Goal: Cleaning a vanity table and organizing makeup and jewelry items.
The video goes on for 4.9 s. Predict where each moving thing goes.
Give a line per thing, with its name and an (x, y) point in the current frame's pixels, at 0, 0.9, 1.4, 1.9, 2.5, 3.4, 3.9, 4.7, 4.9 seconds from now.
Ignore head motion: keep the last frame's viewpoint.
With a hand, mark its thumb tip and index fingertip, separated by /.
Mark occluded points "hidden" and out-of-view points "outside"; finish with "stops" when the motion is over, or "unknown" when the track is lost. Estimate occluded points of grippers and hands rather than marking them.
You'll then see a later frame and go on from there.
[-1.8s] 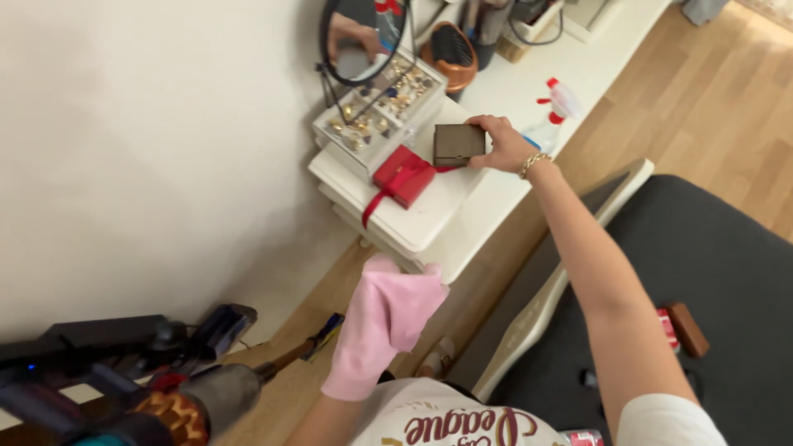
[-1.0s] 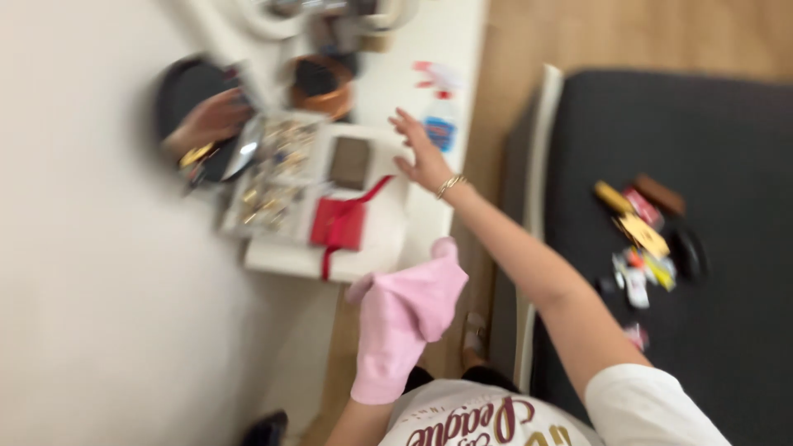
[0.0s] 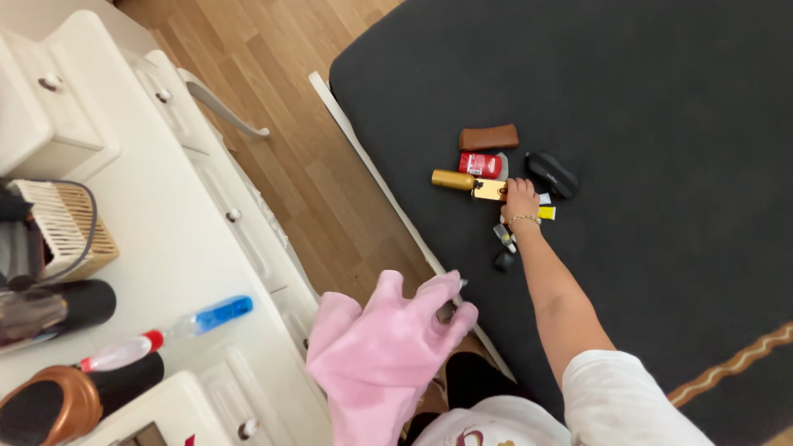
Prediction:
pink cleaning cloth: (382, 353) (429, 356) (382, 385) (388, 416) (385, 419) outside outside outside outside
gold bar-shaped perfume bottle: (493, 190) (488, 341) outside (389, 378) (380, 389) outside outside outside outside
left hand: (446, 300)/(438, 281) (505, 362)/(488, 312) outside/(369, 433) (380, 376)/(378, 358) (314, 375)/(368, 357) outside outside outside outside
right hand: (507, 204)/(510, 179) (518, 327)/(475, 307) (481, 337)/(463, 313) (425, 370)/(413, 337) (432, 367)/(421, 335) outside outside outside outside/(202, 430)

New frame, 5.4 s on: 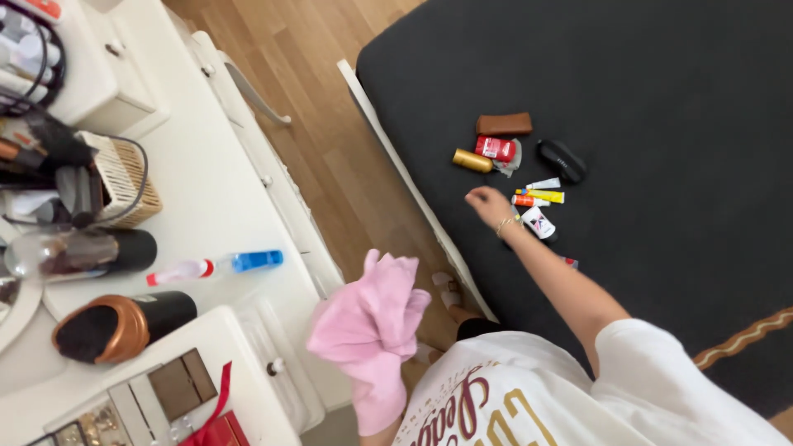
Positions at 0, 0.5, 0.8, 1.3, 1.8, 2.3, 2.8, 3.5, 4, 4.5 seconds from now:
pink cleaning cloth: (372, 328) (389, 265) (402, 216) (410, 340) outside outside outside outside (449, 269) (459, 135)
gold cylindrical spray bottle: (473, 161) (460, 153) (468, 153) (456, 305) (387, 383) (325, 424) outside outside stops
red deodorant stick: (496, 149) (496, 149) (496, 149) (496, 149) (496, 149) (496, 149) (496, 149) (496, 149) (496, 149) (493, 125)
right hand: (466, 197)/(471, 193) (465, 169)/(478, 154) (468, 170)/(478, 154) (471, 290)/(450, 261) (399, 366)/(377, 335) outside/(265, 435) outside (289, 385)/(287, 374) (486, 184)/(480, 182) (496, 139)/(500, 119)

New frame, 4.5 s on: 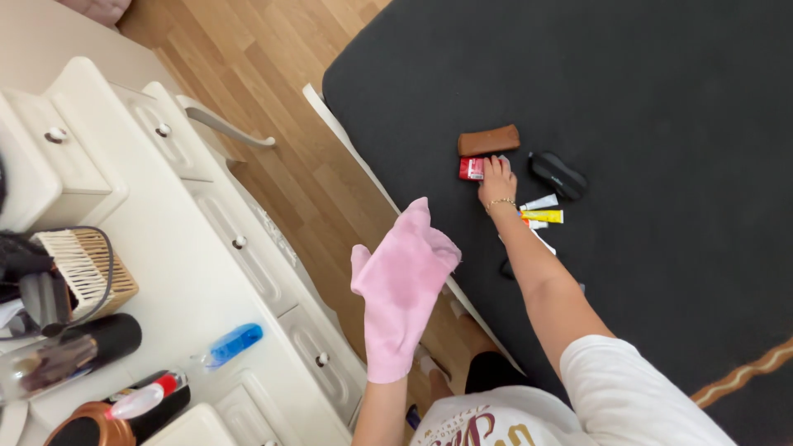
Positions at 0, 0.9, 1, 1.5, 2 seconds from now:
pink cleaning cloth: (401, 282) (400, 407) outside outside outside
red deodorant stick: (478, 168) (444, 380) (443, 432) outside outside
left hand: (364, 257)/(406, 247) (415, 395)/(417, 377) outside/(403, 429) outside outside
right hand: (483, 183)/(487, 160) (437, 365)/(428, 336) (433, 394)/(421, 369) outside outside

